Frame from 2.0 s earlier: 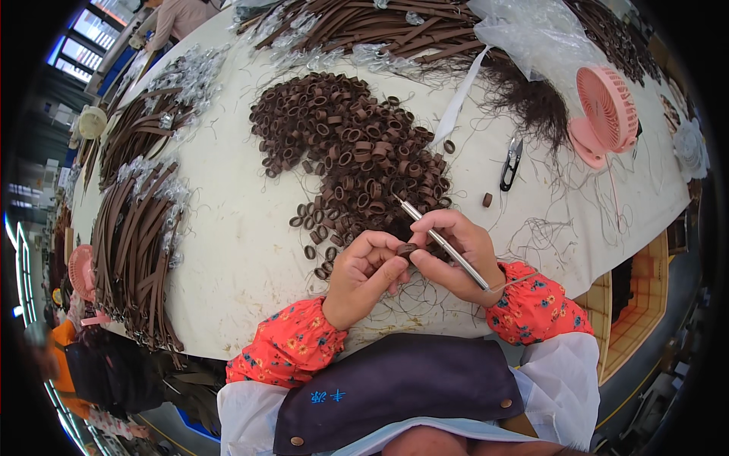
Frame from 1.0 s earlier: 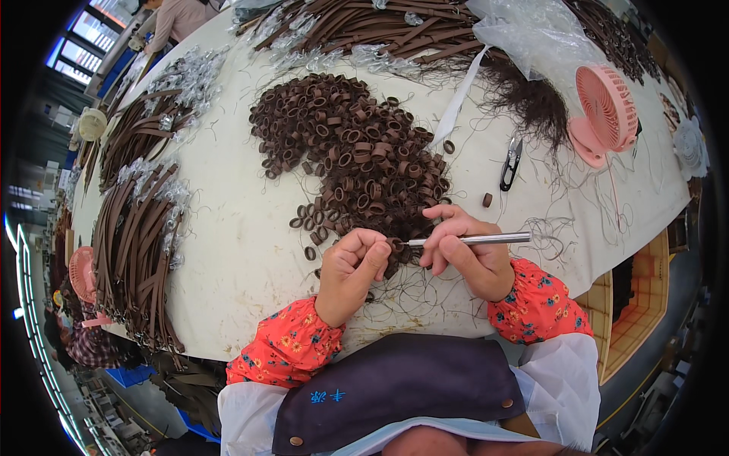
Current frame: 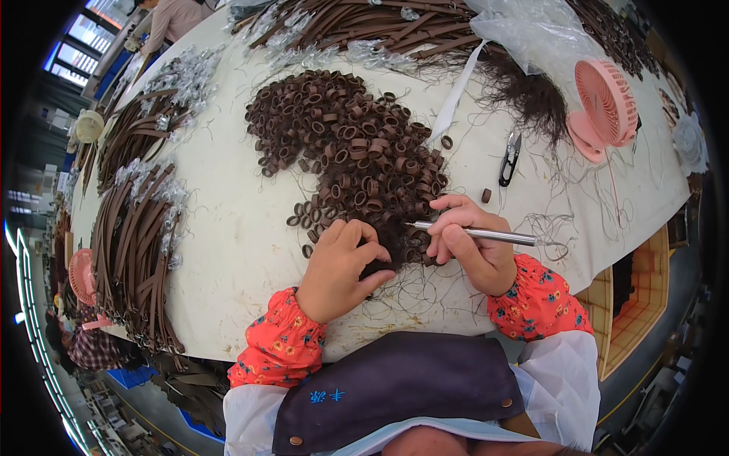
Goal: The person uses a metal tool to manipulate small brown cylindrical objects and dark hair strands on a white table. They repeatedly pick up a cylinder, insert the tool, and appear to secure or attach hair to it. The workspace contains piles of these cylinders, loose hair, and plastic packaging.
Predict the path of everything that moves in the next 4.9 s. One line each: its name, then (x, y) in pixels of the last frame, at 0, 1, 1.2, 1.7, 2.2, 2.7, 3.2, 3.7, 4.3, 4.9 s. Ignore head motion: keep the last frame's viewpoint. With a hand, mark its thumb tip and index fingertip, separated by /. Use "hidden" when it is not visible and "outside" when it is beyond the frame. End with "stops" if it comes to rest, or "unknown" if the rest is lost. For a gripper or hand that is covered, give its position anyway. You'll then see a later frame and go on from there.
silver pen-shaped metal tool: (474, 233) (442, 243) (449, 233) (441, 251) (434, 248) (464, 231) (463, 237) (437, 250) (443, 241) (461, 229)
small brown leather loop: hidden (404, 258) (419, 241) (411, 254) (398, 255) (396, 257) (395, 257) (408, 250) (397, 256) (396, 257)
left hand: (384, 270)/(385, 254) (391, 264)/(388, 259) (376, 251)/(377, 240) (398, 262)/(401, 242) (381, 249)/(386, 242) (382, 249)/(383, 243) (381, 248)/(382, 241) (395, 257)/(396, 247) (383, 246)/(387, 242) (382, 248)/(384, 243)
right hand: (449, 231)/(435, 233) (419, 259)/(415, 233) (424, 248)/(425, 221) (420, 258)/(420, 243) (418, 255)/(414, 237) (448, 236)/(431, 246) (438, 250)/(431, 241) (421, 254)/(419, 238) (424, 249)/(420, 232) (447, 235)/(430, 242)

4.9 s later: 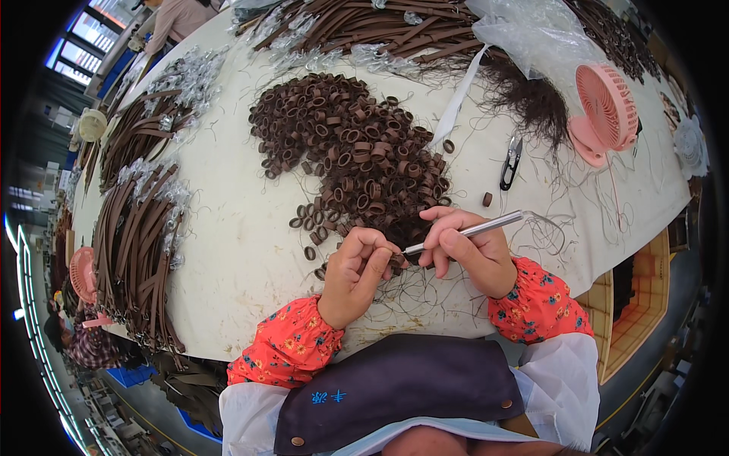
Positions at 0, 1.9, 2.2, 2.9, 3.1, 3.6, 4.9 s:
silver pen-shaped metal tool: (462, 233) (476, 227) (470, 234) (468, 245) (478, 234) (475, 233) (438, 253)
small brown leather loop: (398, 260) (394, 242) (393, 240) (392, 237) hidden hidden hidden
right hand: (448, 238)/(432, 245) (463, 226)/(444, 233) (454, 234)/(438, 241) (450, 246)/(438, 251) (460, 232)/(445, 239) (455, 234)/(440, 234) (423, 257)/(420, 243)

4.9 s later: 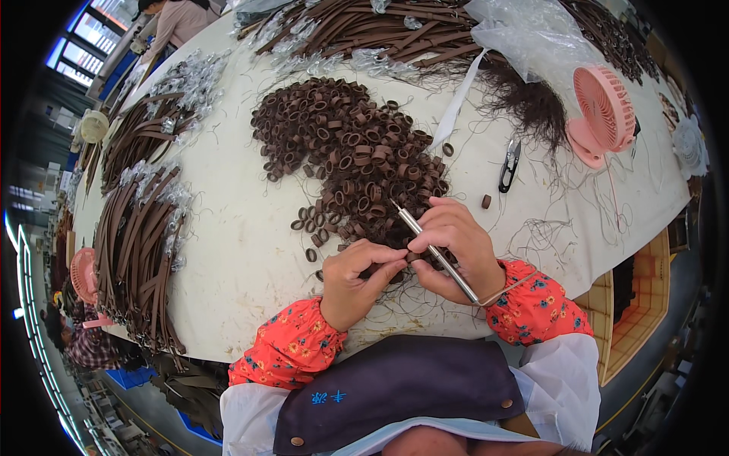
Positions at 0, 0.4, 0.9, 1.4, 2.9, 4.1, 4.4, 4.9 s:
silver pen-shaped metal tool: (437, 254) (434, 259) (466, 231) (460, 232) (431, 261) (461, 232) (457, 233) (443, 241)
small brown leather loop: (412, 258) (405, 260) stops
left hand: (398, 263)/(400, 254) (393, 257)/(395, 250) (384, 255)/(384, 249) (385, 254)/(387, 248) (394, 259)/(396, 252) (384, 252)/(386, 248) stops
right hand: (423, 258)/(420, 244) (415, 265)/(415, 251) (453, 234)/(433, 241) (447, 235)/(429, 249) (416, 266)/(411, 248) (447, 235)/(431, 246) (443, 235)/(429, 248) (423, 256)/(418, 234)

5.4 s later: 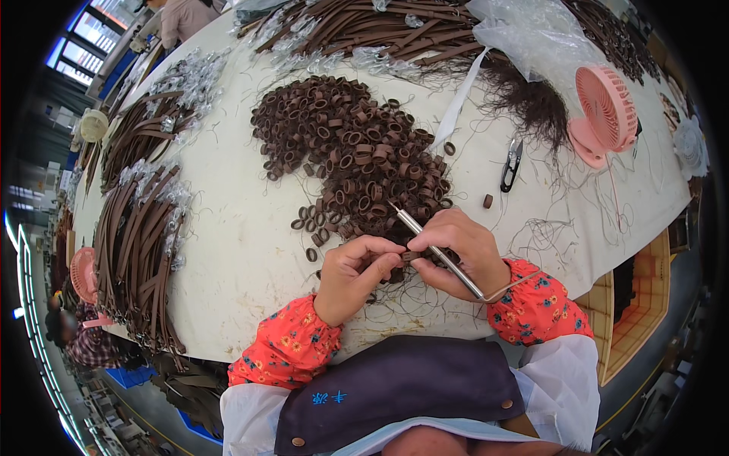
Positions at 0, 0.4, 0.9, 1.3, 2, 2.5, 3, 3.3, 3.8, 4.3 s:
silver pen-shaped metal tool: (440, 252) (442, 247) (440, 246) (472, 241) (461, 261) (464, 260) (476, 239) (434, 249) (436, 241) (460, 261)
small brown leather loop: (410, 255) (407, 251) (401, 253) (397, 248) (395, 246) (398, 249) (391, 241) (402, 252) (399, 247) (394, 241)
left hand: (391, 260)/(397, 241) (402, 263)/(405, 250) (393, 258)/(394, 255) (385, 249)/(390, 249) (385, 246)/(389, 250) (387, 248)/(389, 254) (379, 246)/(384, 242) (391, 255)/(397, 250) (390, 249)/(391, 244) (384, 242)/(385, 238)
right hand: (423, 259)/(418, 243) (418, 261)/(420, 239) (420, 253)/(417, 234) (458, 243)/(443, 250) (434, 266)/(430, 261) (438, 263)/(432, 261) (455, 241)/(443, 240) (415, 260)/(415, 238) (420, 250)/(418, 230) (435, 261)/(429, 260)

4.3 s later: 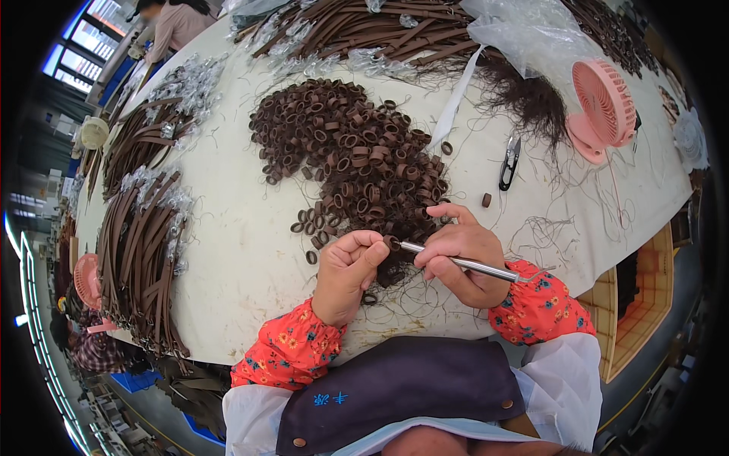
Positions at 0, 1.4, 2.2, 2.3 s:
silver pen-shaped metal tool: (458, 261) (434, 255) stops
left hand: (382, 244)/(383, 240) (395, 273)/(391, 265) (395, 264)/(396, 257) (394, 265)/(395, 258)
right hand: (432, 262)/(427, 261) (419, 263)/(413, 248) stops

